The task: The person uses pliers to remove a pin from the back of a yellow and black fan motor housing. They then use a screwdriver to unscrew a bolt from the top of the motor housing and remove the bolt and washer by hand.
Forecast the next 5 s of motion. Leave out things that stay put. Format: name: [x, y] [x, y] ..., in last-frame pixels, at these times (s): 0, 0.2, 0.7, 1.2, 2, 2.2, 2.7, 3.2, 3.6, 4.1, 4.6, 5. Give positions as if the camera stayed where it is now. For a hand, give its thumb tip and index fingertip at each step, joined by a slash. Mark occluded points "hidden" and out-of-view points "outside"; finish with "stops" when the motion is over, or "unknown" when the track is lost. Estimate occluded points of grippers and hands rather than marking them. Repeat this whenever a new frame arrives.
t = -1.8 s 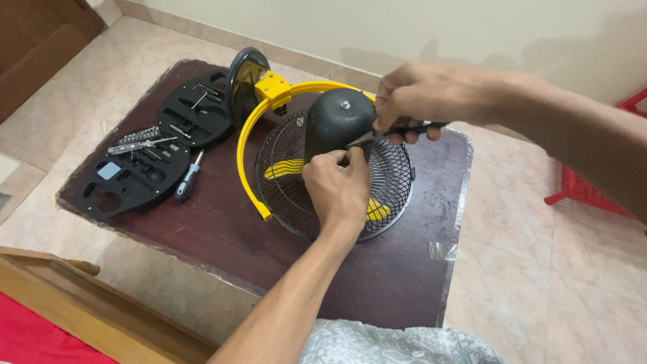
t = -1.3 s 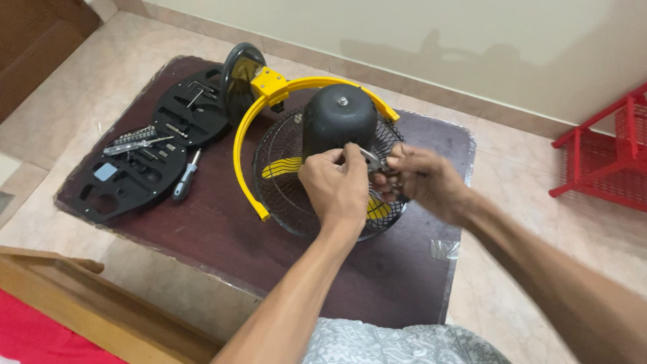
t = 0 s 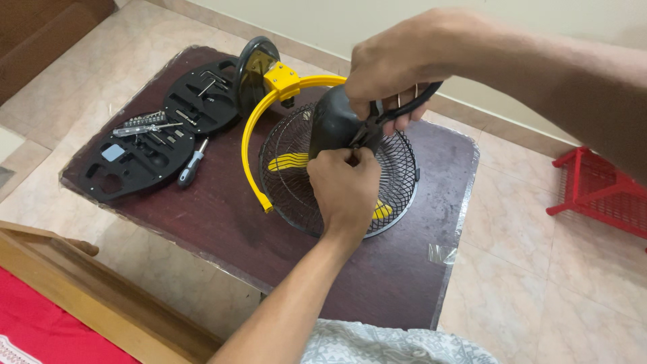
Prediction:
black-handled pliers: [382, 119] [380, 116] [384, 123] [397, 158] [382, 124] [380, 123] [399, 143] [395, 157] [400, 140] [405, 134] [391, 126] [391, 126]
right hand: [365, 109]/[382, 119] [360, 113]/[375, 117] [371, 111]/[377, 126] [402, 141]/[393, 145] [364, 113]/[374, 122] [363, 118]/[369, 121] [389, 130]/[387, 127] [388, 139]/[385, 147] [391, 147]/[389, 142] [389, 119]/[407, 142] [362, 126]/[401, 133] [361, 129]/[408, 137]

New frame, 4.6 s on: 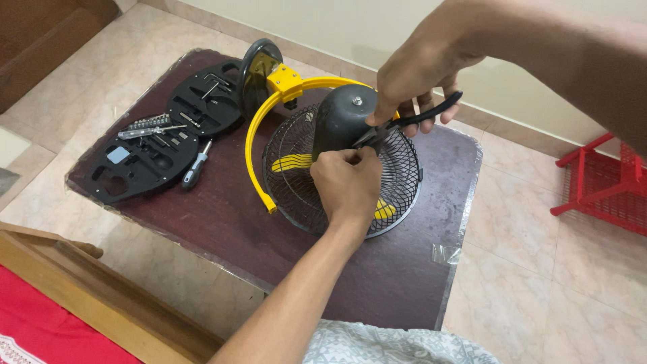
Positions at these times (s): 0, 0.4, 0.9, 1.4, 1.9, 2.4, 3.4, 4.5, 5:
black-handled pliers: [396, 124] [396, 124] [398, 162] [408, 139] [383, 121] [402, 136] [425, 151] [410, 148] [399, 145]
right hand: [367, 124]/[406, 131] [366, 127]/[414, 135] [389, 142]/[393, 171] [389, 129]/[406, 141] [360, 128]/[398, 119] [384, 126]/[392, 126] [432, 160]/[421, 142] [411, 156]/[419, 161] [395, 147]/[416, 161]

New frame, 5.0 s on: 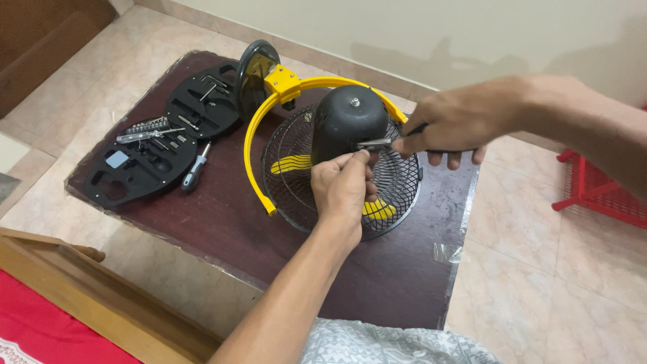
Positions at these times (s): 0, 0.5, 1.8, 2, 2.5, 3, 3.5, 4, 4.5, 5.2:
black-handled pliers: [399, 144] [387, 138] [395, 167] [404, 162] [406, 155] [393, 146] [381, 148] [391, 174] [395, 162] [367, 145]
left hand: [364, 151]/[377, 162] [363, 149]/[376, 165] [361, 148]/[366, 162] [357, 150]/[364, 164] [359, 155]/[361, 171] [356, 153]/[358, 170] [358, 155]/[357, 173] [362, 151]/[359, 171] [361, 153]/[361, 176] [359, 155]/[361, 180]
right hand: [395, 145]/[416, 159] [387, 141]/[421, 143] [392, 165]/[389, 185] [396, 164]/[414, 189] [404, 157]/[424, 173] [393, 147]/[407, 160] [385, 148]/[404, 157] [391, 172]/[397, 198] [390, 163]/[398, 175] [387, 129]/[413, 131]

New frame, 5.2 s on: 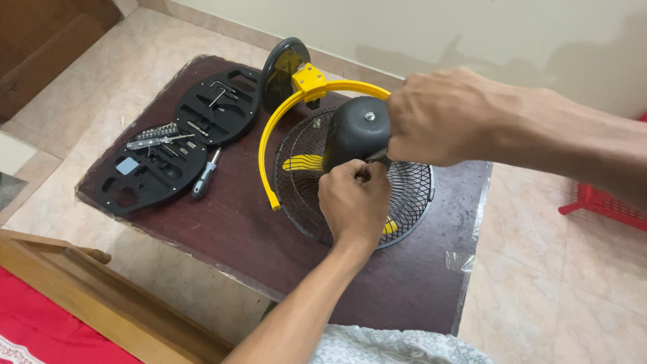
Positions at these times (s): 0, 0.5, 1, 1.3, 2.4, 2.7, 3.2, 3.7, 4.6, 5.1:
black-handled pliers: [382, 156] [403, 180] [405, 158] [387, 152] [406, 185] [417, 164] [379, 152] [413, 161] [444, 204] [434, 197]
left hand: [374, 166]/[375, 190] [376, 160]/[375, 181] [379, 163]/[379, 183] [376, 163]/[379, 187] [382, 159]/[380, 178] [382, 162]/[382, 179] [379, 162]/[383, 187] [381, 161]/[379, 177] [377, 168]/[370, 174] [374, 169]/[382, 176]
right hand: [403, 140]/[430, 142] [402, 177]/[392, 178] [407, 160]/[407, 161] [405, 147]/[417, 143] [407, 183]/[395, 177] [417, 166]/[417, 174] [398, 122]/[420, 119] [418, 159]/[414, 162] [451, 201]/[434, 210] [432, 194]/[428, 208]

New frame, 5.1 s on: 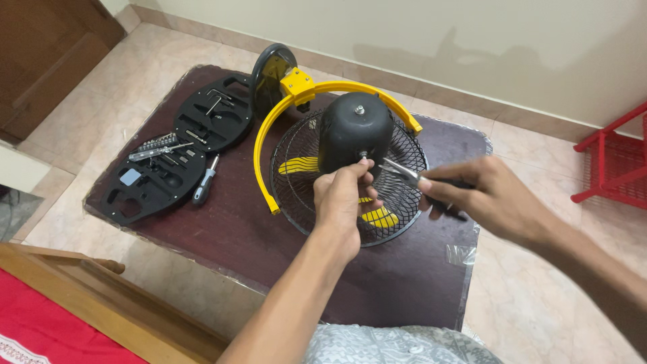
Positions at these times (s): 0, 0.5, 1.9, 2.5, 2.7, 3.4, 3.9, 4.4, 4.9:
black-handled pliers: [425, 186] [396, 144] [403, 143] [380, 141] [371, 146] [374, 145] [391, 147] [401, 158] [397, 162]
left hand: [364, 163]/[373, 169] [361, 163]/[372, 171] [371, 158]/[378, 176] [371, 157]/[375, 182] [370, 157]/[375, 184] [368, 155]/[369, 184] [368, 156]/[371, 181] [369, 157]/[372, 175] [370, 160]/[375, 178]
right hand: [422, 183]/[420, 198] [401, 144]/[405, 148] [399, 153]/[437, 146] [380, 138]/[409, 132] [378, 137]/[405, 126] [385, 139]/[415, 128] [395, 149]/[410, 134] [388, 161]/[417, 181] [389, 167]/[405, 164]

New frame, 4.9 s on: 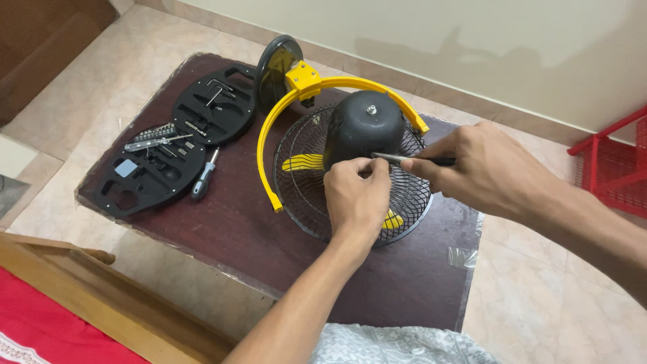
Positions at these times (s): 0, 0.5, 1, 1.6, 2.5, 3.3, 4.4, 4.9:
black-handled pliers: [410, 162] [397, 153] [398, 158] [408, 160] [414, 164] [415, 168] [413, 174] [402, 152]
right hand: [402, 167]/[417, 165] [407, 153]/[433, 156] [402, 163]/[430, 174] [412, 167]/[428, 170] [405, 164]/[413, 177] [405, 165]/[425, 196] [404, 169]/[419, 200] [408, 155]/[454, 157]

